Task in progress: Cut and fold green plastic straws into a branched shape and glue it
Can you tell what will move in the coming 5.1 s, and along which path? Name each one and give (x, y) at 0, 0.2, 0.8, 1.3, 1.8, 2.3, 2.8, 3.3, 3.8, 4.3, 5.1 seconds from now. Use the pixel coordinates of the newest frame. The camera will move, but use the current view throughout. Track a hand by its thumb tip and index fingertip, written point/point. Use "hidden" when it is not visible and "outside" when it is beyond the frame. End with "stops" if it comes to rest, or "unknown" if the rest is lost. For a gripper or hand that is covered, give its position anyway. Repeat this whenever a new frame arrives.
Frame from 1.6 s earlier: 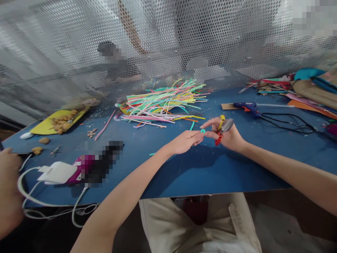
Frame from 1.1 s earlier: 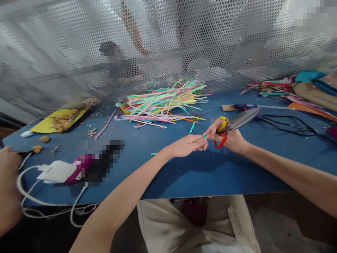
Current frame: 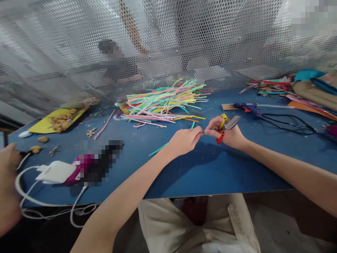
scissors with red and yellow handles: (224, 127) (220, 122) (213, 128) (210, 133) (211, 132) (212, 132) (211, 133) (212, 136) (215, 125) (217, 120) (214, 117)
long green pipe cleaner: (161, 148) (152, 151) (177, 112) (181, 114) (179, 121) (158, 143) (158, 143) (160, 142) (157, 144) (156, 144) (158, 133)
short green pipe cleaner piece: hidden hidden hidden hidden hidden hidden hidden hidden (187, 114) (190, 121) (201, 130)
left hand: (202, 135)/(201, 137) (188, 121)/(188, 121) (182, 113)/(182, 113) (185, 115)/(185, 109) (185, 116)/(185, 110) (188, 119)/(189, 114) (191, 122)/(192, 117) (192, 123)/(193, 121) (189, 118)/(190, 118) (197, 128)/(192, 122) (192, 126)/(188, 126)
right hand: (207, 134)/(209, 129) (208, 130)/(209, 132) (208, 134)/(211, 142) (210, 135)/(211, 147) (213, 130)/(211, 147) (215, 129)/(212, 151) (218, 126)/(212, 152) (219, 130)/(217, 153) unknown

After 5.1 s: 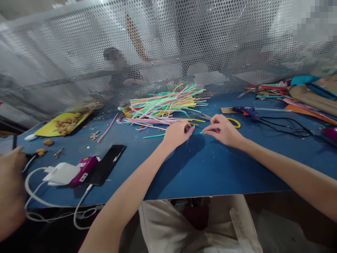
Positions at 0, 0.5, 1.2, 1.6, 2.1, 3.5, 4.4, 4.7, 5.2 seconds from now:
short green pipe cleaner piece: (202, 132) (205, 130) (211, 126) (213, 126) (213, 127) (210, 123) (212, 127) (212, 127) (210, 130)
thin wire stem with green tip: (191, 132) (189, 133) (201, 127) (206, 129) (206, 126) stops
left hand: (193, 129)/(189, 129) (189, 134)/(188, 137) (204, 127)/(202, 127) (205, 129)/(204, 129) (207, 127)/(205, 128) (204, 126)/(203, 129) stops
right hand: (206, 132)/(204, 132) (205, 132)/(206, 132) (208, 129)/(208, 127) (209, 131)/(209, 128) (208, 130)/(209, 127) (210, 126)/(209, 125) (207, 131)/(209, 128) (207, 131)/(208, 128) (207, 134)/(208, 130)

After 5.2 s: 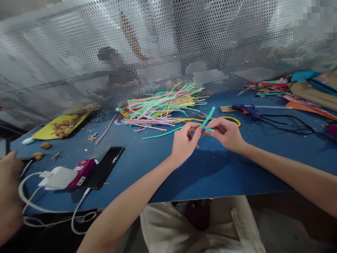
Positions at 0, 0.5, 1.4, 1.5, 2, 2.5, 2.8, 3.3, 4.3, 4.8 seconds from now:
short green pipe cleaner piece: (210, 130) (209, 131) (206, 134) (206, 134) (206, 128) (199, 142) (203, 143) (204, 139) (195, 129) (193, 125)
thin wire stem with green tip: (202, 127) (203, 128) (202, 130) (202, 129) (197, 134) (197, 137) stops
left hand: (203, 129)/(201, 129) (202, 130)/(201, 130) (202, 131)/(201, 132) (202, 131)/(201, 132) (197, 135)/(197, 138) (200, 136)/(197, 141) (205, 146)/(201, 145) (203, 143)/(204, 140) (198, 131)/(198, 131) (193, 125)/(194, 129)
right hand: (207, 134)/(207, 130) (207, 135)/(207, 132) (206, 135)/(205, 134) (205, 135)/(206, 135) (206, 131)/(206, 131) (203, 145)/(204, 143) (204, 142)/(208, 137) (215, 127)/(216, 117) (227, 123)/(233, 122) (215, 134)/(218, 128)

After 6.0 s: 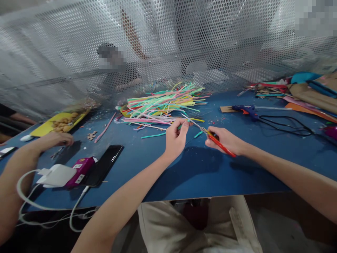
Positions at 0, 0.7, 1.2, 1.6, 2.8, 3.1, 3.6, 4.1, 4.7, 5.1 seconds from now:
scissors with red and yellow handles: (207, 133) (206, 135) (207, 136) (207, 137) (218, 115) stops
short green pipe cleaner piece: (182, 125) (183, 128) (183, 129) (183, 129) (204, 130) (207, 127) (201, 132) (205, 127) (209, 126) (203, 121)
thin wire stem with green tip: (194, 138) (194, 138) (194, 138) (194, 138) (194, 138) (195, 137) (196, 131) (200, 125) (200, 124) (195, 122)
left hand: (189, 122)/(191, 127) (193, 123)/(193, 130) (193, 124)/(194, 131) (192, 124)/(194, 130) (207, 135)/(203, 137) (200, 139)/(198, 137) (196, 131)/(196, 130) (201, 126)/(202, 128) (203, 125)/(204, 127) (197, 121)/(199, 124)
right hand: (204, 145)/(213, 141) (203, 148)/(211, 142) (202, 146)/(211, 144) (201, 145)/(213, 146) (204, 132)/(202, 132) (207, 127)/(206, 128) (203, 133)/(203, 133) (207, 129)/(213, 120) (209, 130)/(216, 115) (203, 123)/(203, 122)

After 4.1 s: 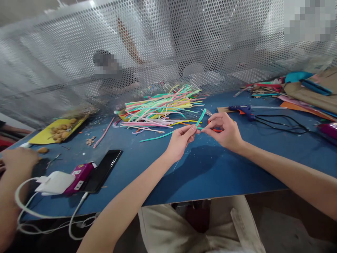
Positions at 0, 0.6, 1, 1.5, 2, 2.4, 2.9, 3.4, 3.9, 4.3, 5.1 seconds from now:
short green pipe cleaner piece: (202, 129) (205, 127) (199, 123) (197, 123) (201, 126) (201, 127) (200, 124) (199, 123) (199, 125) stops
left hand: (198, 128)/(200, 129) (199, 127)/(201, 129) (193, 124)/(196, 125) (194, 126)/(194, 131) (196, 131)/(195, 135) (196, 129)/(195, 133) (197, 131)/(196, 135) (200, 131)/(201, 135) (200, 133)/(199, 136) (198, 134)/(196, 137) (199, 135)/(197, 139)
right hand: (204, 130)/(210, 121) (205, 132)/(212, 117) (199, 125)/(199, 124) (198, 128)/(196, 130) (200, 131)/(199, 132) (198, 131)/(198, 131) (198, 129)/(199, 131) (198, 129)/(201, 132) (198, 130)/(200, 132) stops

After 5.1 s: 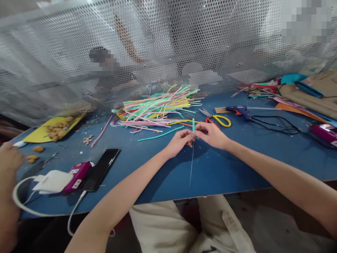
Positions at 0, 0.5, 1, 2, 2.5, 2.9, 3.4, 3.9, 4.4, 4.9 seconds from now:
long green pipe cleaner: (161, 135) (161, 135) (161, 135) (161, 135) (159, 135) (160, 138) (185, 134) (185, 134) (172, 114) (168, 108)
short green pipe cleaner piece: (194, 127) (193, 129) (195, 125) (197, 123) (199, 122) (197, 124) (193, 139) (191, 139) (194, 130) (193, 131)
thin wire stem with green tip: (193, 134) (193, 135) (194, 135) (193, 136) (195, 141) stops
left hand: (196, 135)/(194, 139) (196, 135)/(194, 140) (199, 137)/(197, 141) (197, 136)/(195, 140) (175, 132)/(173, 132) (178, 133)/(177, 132) (187, 135)/(188, 134) (187, 136)/(192, 134) (189, 131)/(190, 135) (191, 130)/(192, 131)
right hand: (194, 133)/(196, 134) (192, 134)/(195, 135) (194, 130)/(196, 131) (195, 129)/(197, 130) (196, 128)/(199, 128) (195, 130)/(198, 130) (193, 140)/(193, 142) (194, 144)/(192, 145) (195, 135)/(195, 136) (193, 136)/(194, 137)

